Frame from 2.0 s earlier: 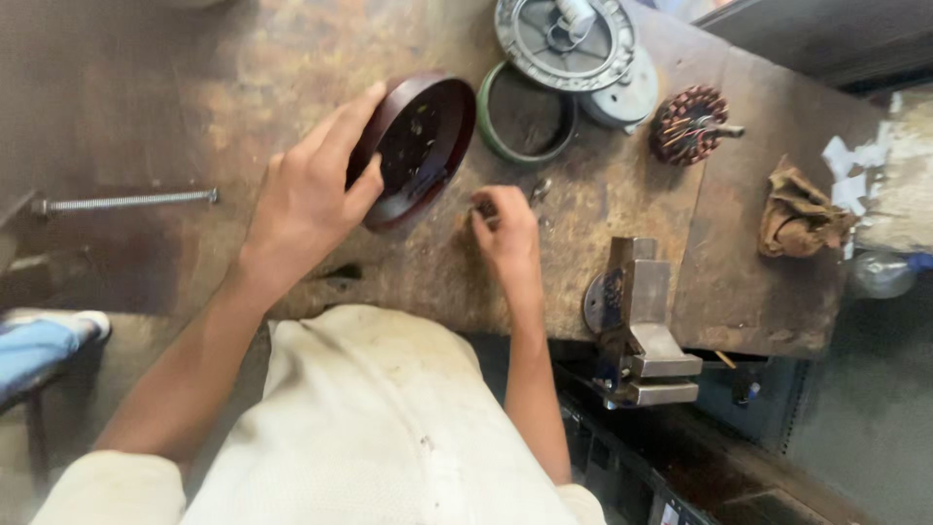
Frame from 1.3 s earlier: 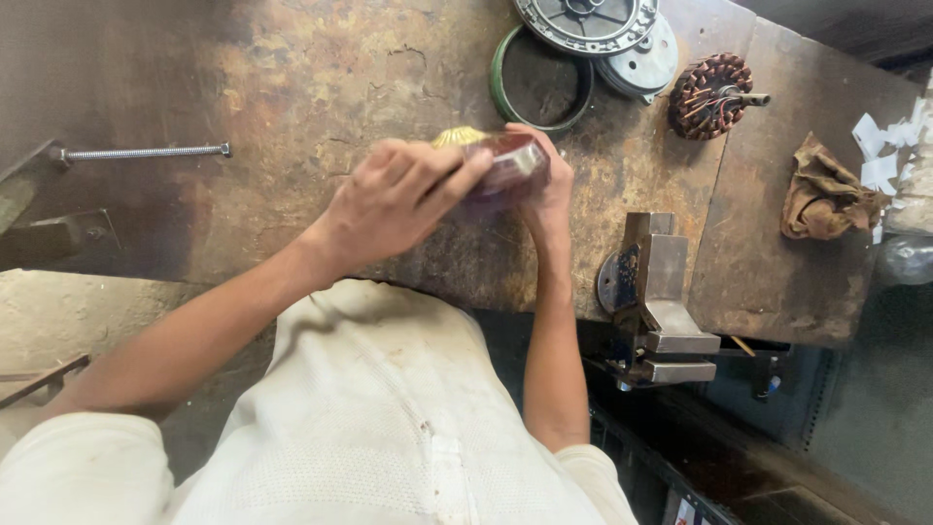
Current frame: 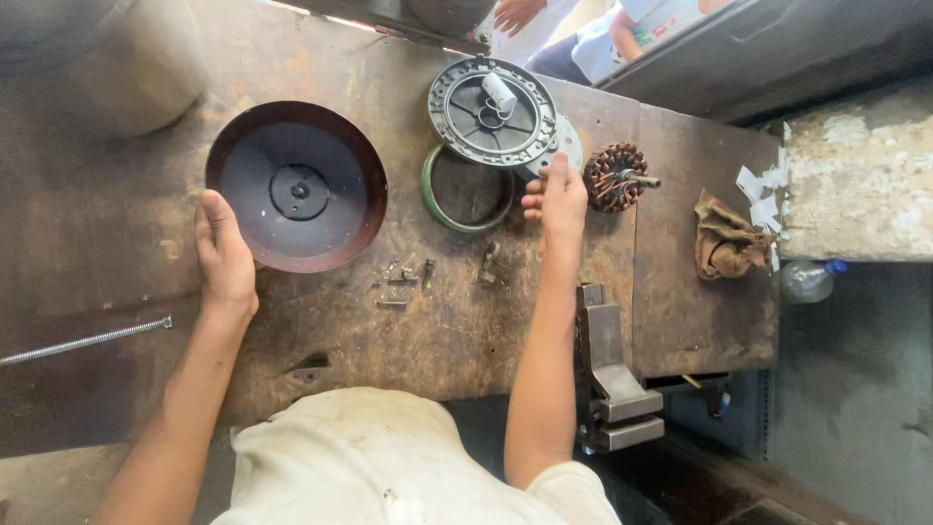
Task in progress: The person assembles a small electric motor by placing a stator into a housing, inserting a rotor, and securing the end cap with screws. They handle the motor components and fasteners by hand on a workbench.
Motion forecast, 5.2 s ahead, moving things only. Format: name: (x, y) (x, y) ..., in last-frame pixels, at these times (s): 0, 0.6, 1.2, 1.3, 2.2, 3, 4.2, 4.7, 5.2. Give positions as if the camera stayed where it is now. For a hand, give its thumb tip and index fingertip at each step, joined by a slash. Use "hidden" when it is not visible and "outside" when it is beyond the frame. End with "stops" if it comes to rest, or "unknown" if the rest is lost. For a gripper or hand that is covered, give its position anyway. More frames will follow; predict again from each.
large maroon and grey end cap: (491, 112) (516, 171) (514, 339) (503, 352) (490, 360) stops
white cylindrical capacitor: (499, 95) (529, 151) (525, 322) (512, 332) (542, 274) (513, 270) stops
small grey motor housing cap: (563, 146) (563, 146) (563, 146) (563, 146) (563, 146) (593, 150) (506, 182) (540, 206) (520, 219)
copper-wound stator with shaft: (617, 176) (617, 176) (617, 176) (617, 176) (617, 176) (617, 176) (635, 202) (576, 215) (545, 232)
left hand: (207, 204)/(229, 189) (226, 186)/(237, 172) (389, 237)/(385, 205) (476, 316)/(508, 290) (537, 280)/(543, 273) (364, 201)/(356, 168) (508, 197)/(502, 177) (552, 262)/(525, 187) (527, 273)/(523, 206)
right hand: (560, 149)/(541, 166) (543, 227)/(524, 237) (534, 393)/(513, 400) (527, 406)/(505, 416) (584, 321)/(582, 319) (625, 166)/(618, 157) (686, 210)/(669, 190) (644, 207)/(611, 179) (608, 224)/(571, 190)

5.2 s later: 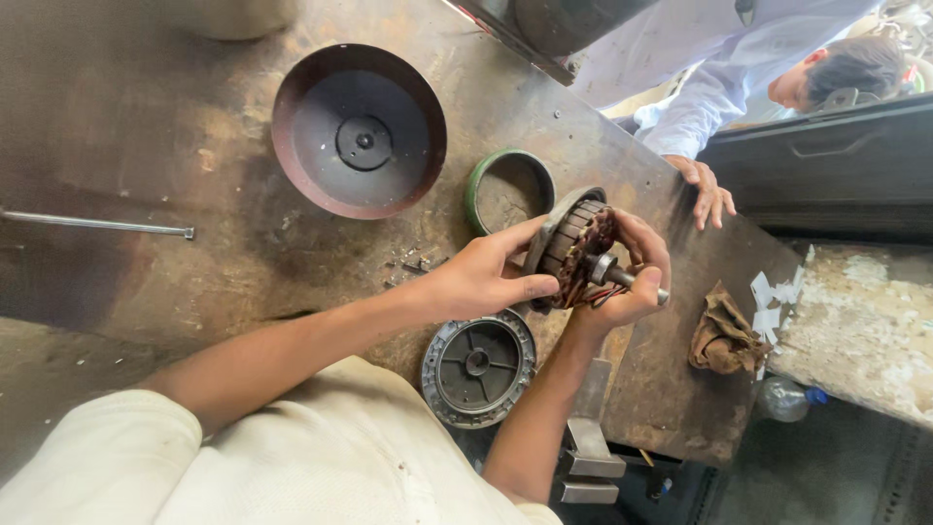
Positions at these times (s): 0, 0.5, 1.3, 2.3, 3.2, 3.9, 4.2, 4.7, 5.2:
small grey motor housing cap: (555, 233) (359, 250) (230, 295) (122, 281) (128, 232) hidden hidden hidden (249, 262)
copper-wound stator with shaft: (580, 254) (395, 283) (261, 291) (245, 273) (231, 262) (229, 258) (231, 257) (244, 259) (259, 261)
green metal rotor ring: (510, 195) (510, 195) (510, 195) (245, 272) (235, 262) (234, 258) (234, 258) (245, 260) (259, 261)
left hand: (553, 288)/(567, 220) (379, 300)/(374, 246) (237, 315)/(236, 269) (112, 245)/(199, 239) (182, 251)/(163, 219) (167, 243)/(160, 214) (179, 245)/(161, 207) (193, 243)/(181, 213) (220, 236)/(211, 210)
right hand: (652, 267)/(622, 220) (382, 336)/(449, 237) (445, 217)/(534, 151) (198, 335)/(261, 220) (208, 337)/(267, 217) (197, 325)/(269, 215) (200, 323)/(270, 218) (223, 336)/(299, 225) (412, 396)/(459, 359)

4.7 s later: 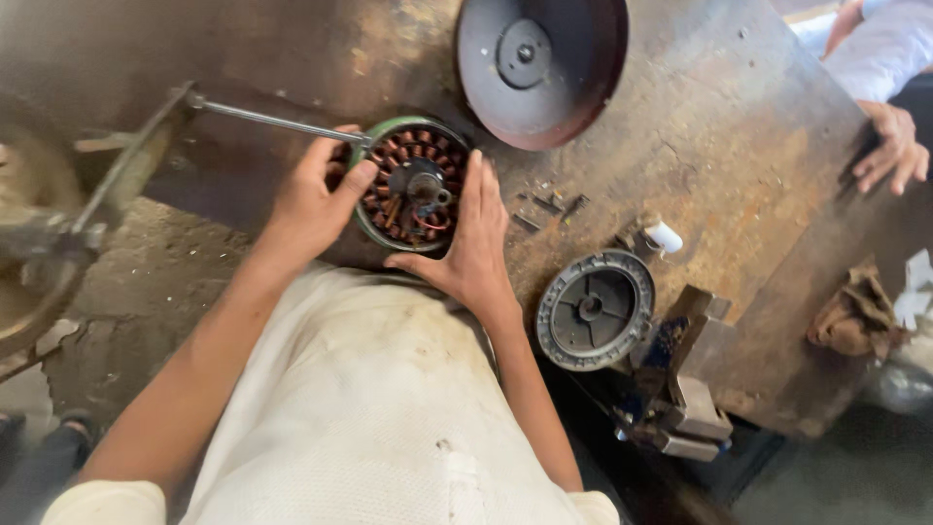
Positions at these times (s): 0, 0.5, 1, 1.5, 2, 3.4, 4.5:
large maroon and grey end cap: (595, 309) (607, 310) (639, 315) (642, 296) (516, 265) (436, 200) (586, 231)
copper-wound stator with shaft: (415, 185) (424, 186) (433, 178) (431, 176) (431, 176) hidden (433, 176)
green metal rotor ring: (413, 184) (421, 184) (430, 177) stops
left hand: (371, 163)/(355, 123) (389, 154)/(379, 121) (367, 143)/(359, 108) (418, 265)/(436, 247) (454, 267)/(471, 217) (384, 223)/(345, 183) (411, 183)/(441, 159)
right hand: (391, 262)/(480, 158) (540, 338)/(598, 315) (613, 352)/(633, 348) (680, 366)/(681, 329) (580, 308)/(606, 252) (486, 169)/(511, 110) (622, 213)/(576, 183)

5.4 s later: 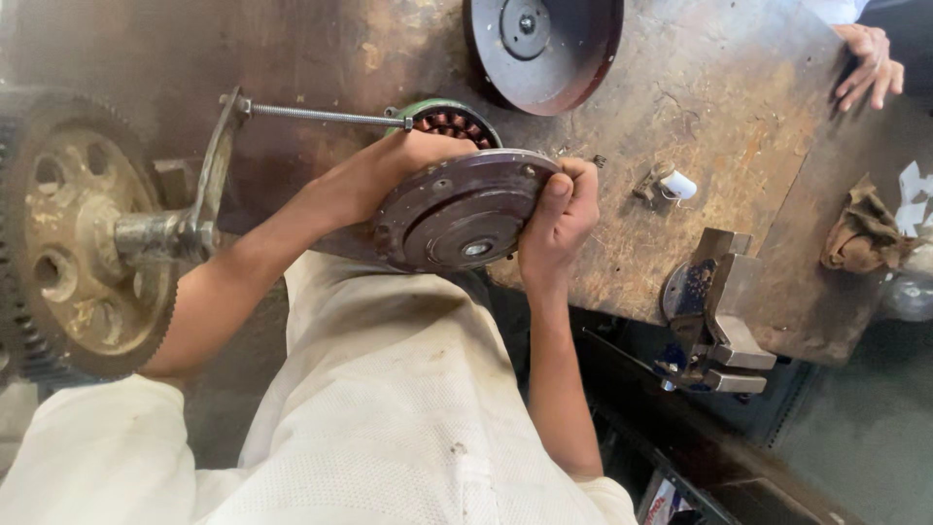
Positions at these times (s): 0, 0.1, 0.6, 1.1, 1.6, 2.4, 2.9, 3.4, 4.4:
large maroon and grey end cap: (469, 211) (480, 206) (565, 247) (474, 174) (467, 174) (465, 164) (466, 165) (459, 166) (498, 204)
copper-wound stator with shaft: (449, 128) (443, 130) (451, 165) (469, 184) (483, 199) (466, 188) (476, 184) (466, 191) (513, 222)
left hand: (451, 192)/(486, 157) (452, 202)/(486, 167) (487, 207)/(491, 183) (462, 224)/(487, 156) (425, 213)/(454, 160) (421, 221)/(437, 179) (428, 227)/(429, 181) (441, 223)/(442, 176) (471, 234)/(475, 188)
right hand: (567, 175)/(551, 173) (585, 174)/(555, 172) (611, 220)/(583, 186) (578, 118)/(537, 121) (559, 111)/(531, 128) (547, 95)/(537, 119) (554, 93)/(540, 117) (555, 102)/(536, 129) (596, 157)/(580, 180)

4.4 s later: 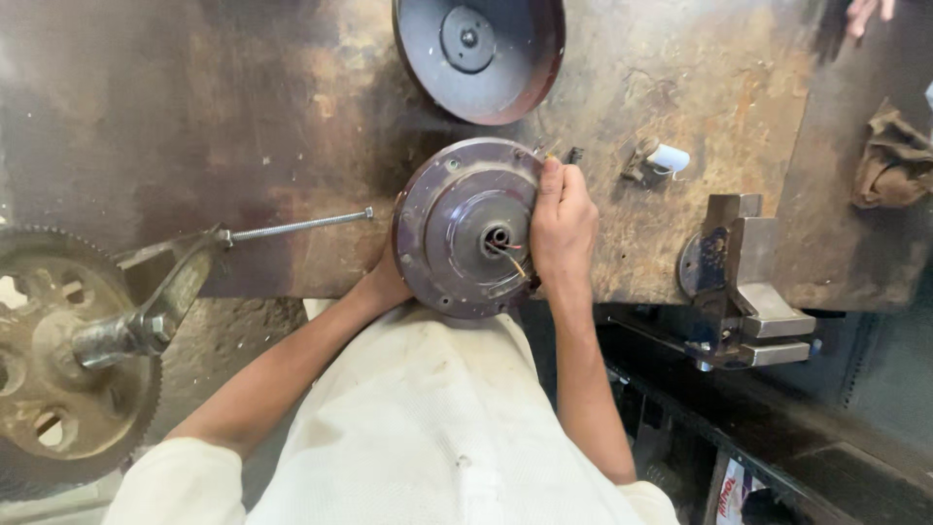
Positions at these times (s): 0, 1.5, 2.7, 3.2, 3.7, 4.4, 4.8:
large maroon and grey end cap: (471, 227) (487, 230) (500, 199) (502, 195) (506, 202) (513, 188) (506, 194)
copper-wound stator with shaft: (499, 236) (509, 261) (486, 250) (505, 234) (503, 248) stops
left hand: (457, 259)/(449, 216) (467, 230)/(446, 175) (449, 251)/(441, 201) (488, 229)/(471, 165) (486, 228)/(491, 162) (487, 204)/(490, 150) (485, 213)/(480, 149)
right hand: (552, 163)/(546, 186) (569, 169)/(546, 183) (588, 162)/(576, 178) (593, 161)/(580, 185) (593, 173)/(580, 195) (604, 164)/(588, 183) (591, 161)/(579, 185)

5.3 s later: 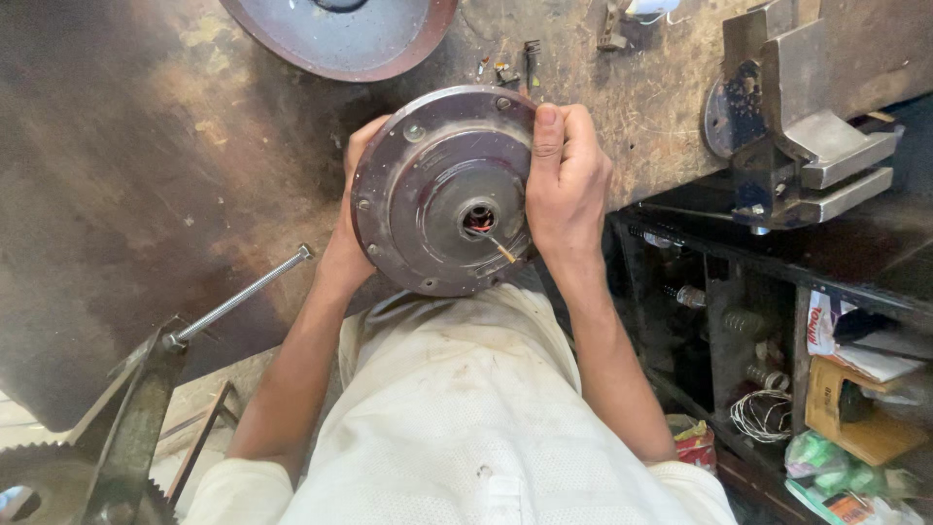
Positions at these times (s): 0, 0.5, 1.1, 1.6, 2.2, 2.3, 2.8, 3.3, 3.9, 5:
large maroon and grey end cap: (450, 191) (449, 184) (447, 197) (449, 200) (445, 203) (441, 200) (444, 209) (426, 199) (420, 197) (424, 221)
copper-wound stator with shaft: (478, 219) (482, 209) (481, 214) (486, 217) (479, 219) (474, 218) (474, 218) (499, 197) (510, 194) (489, 204)
left hand: (436, 202)/(407, 129) (429, 189)/(411, 128) (429, 183)/(411, 136) (431, 227)/(417, 150) (430, 224)/(399, 142) (383, 211)/(366, 143) (361, 271)/(331, 234) (388, 270)/(353, 248) (387, 274)/(350, 247) (419, 269)/(364, 255)
right hand: (550, 104)/(546, 130) (545, 99)/(545, 134) (531, 105)/(530, 137) (531, 105)/(529, 136) (524, 110)/(524, 138) (527, 109)/(528, 142) (491, 121)/(497, 122) (479, 163)/(457, 67) (478, 149)/(453, 65) (464, 211)/(412, 104)

